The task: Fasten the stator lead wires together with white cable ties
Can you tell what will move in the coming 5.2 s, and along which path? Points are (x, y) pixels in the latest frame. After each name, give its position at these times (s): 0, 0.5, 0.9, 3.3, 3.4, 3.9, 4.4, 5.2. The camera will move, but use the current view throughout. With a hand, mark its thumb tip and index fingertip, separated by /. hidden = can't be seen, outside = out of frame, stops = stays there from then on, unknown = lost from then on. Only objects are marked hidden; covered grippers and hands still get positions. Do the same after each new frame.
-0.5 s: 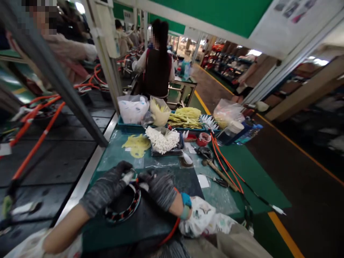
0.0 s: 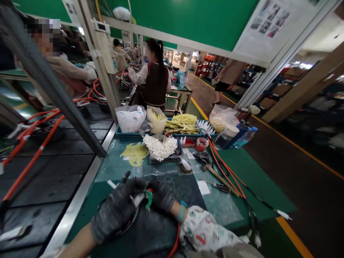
round motor stator with orange cable and white-sleeved leads: (127, 211) (124, 215) (120, 213) (121, 213) (121, 214) (119, 215) (120, 213) (125, 230)
left hand: (138, 191)/(141, 189) (138, 200)/(144, 189) (140, 202)/(144, 198) (112, 221)/(123, 210) (122, 228)/(130, 219) (128, 240)/(134, 220) (89, 228)/(95, 207) (126, 247)/(116, 211)
right hand: (144, 186)/(144, 187) (145, 226)/(136, 215) (152, 193)/(152, 194) unknown

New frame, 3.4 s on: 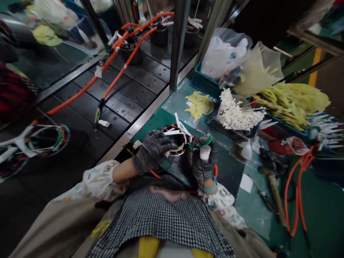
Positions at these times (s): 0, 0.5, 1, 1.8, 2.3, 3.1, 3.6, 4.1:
round motor stator with orange cable and white-sleeved leads: (173, 141) (172, 141) (172, 140) (173, 153) (179, 152) (179, 151) (189, 151) (191, 146)
left hand: (170, 149)/(176, 149) (170, 159)/(178, 152) (155, 133)/(160, 123) (170, 163)/(174, 137) (178, 167)/(185, 140) (183, 165)/(178, 144) (187, 162)/(195, 144) (187, 159)/(196, 142)
right hand: (204, 145)/(197, 142) (190, 147)/(186, 141) (167, 148)/(165, 142) (173, 169)/(167, 166) unknown

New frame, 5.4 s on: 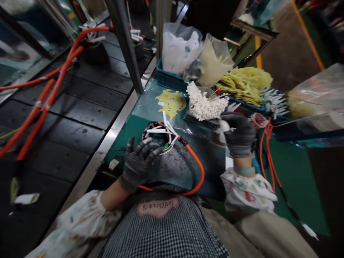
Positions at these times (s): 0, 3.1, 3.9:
left hand: (152, 155)/(160, 150) (167, 153)/(168, 148) (167, 151)/(168, 144)

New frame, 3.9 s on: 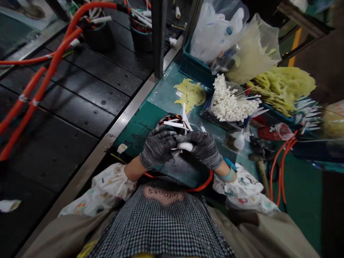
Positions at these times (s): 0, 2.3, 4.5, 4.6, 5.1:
thin white cable tie: hidden hidden (183, 161) (181, 159) (179, 149)
left hand: (179, 145)/(182, 139) (176, 147)/(176, 145) (173, 154)/(172, 149) (173, 153)/(173, 148) (173, 152)/(177, 148)
right hand: (177, 143)/(175, 141) (199, 123)/(194, 122) (191, 174)/(186, 170) (186, 170)/(181, 166) (182, 135)/(178, 136)

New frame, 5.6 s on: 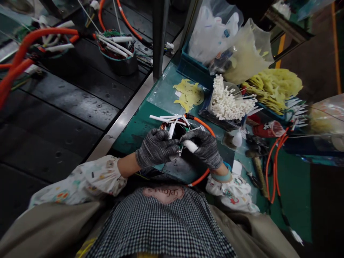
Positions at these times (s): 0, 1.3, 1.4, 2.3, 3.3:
round motor stator with orange cable and white-sleeved leads: (175, 136) (176, 134) (176, 136) (175, 151) (198, 140)
small translucent squeeze bottle: (238, 138) (235, 137) (237, 136) (188, 171) (215, 158)
thin white cable tie: (181, 150) (178, 145) (179, 148) (189, 172) (208, 167)
left hand: (174, 152)/(176, 149) (162, 135)/(169, 121) unknown
right hand: (183, 140)/(182, 139) (233, 137)/(238, 136) (236, 138)/(238, 138) (184, 172)/(184, 163) (210, 156)/(213, 150)

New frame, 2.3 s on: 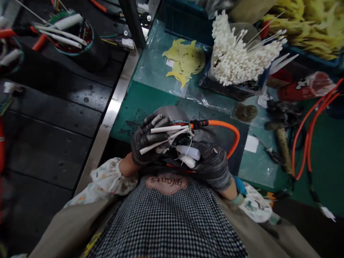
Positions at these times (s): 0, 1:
round motor stator with orange cable and white-sleeved leads: (169, 133) (195, 116)
small translucent squeeze bottle: (188, 152) (223, 133)
thin white cable tie: (186, 153) (208, 146)
left hand: (166, 142)/(168, 138) (218, 107)/(210, 104)
right hand: (181, 154)/(181, 144) (211, 134)/(215, 126)

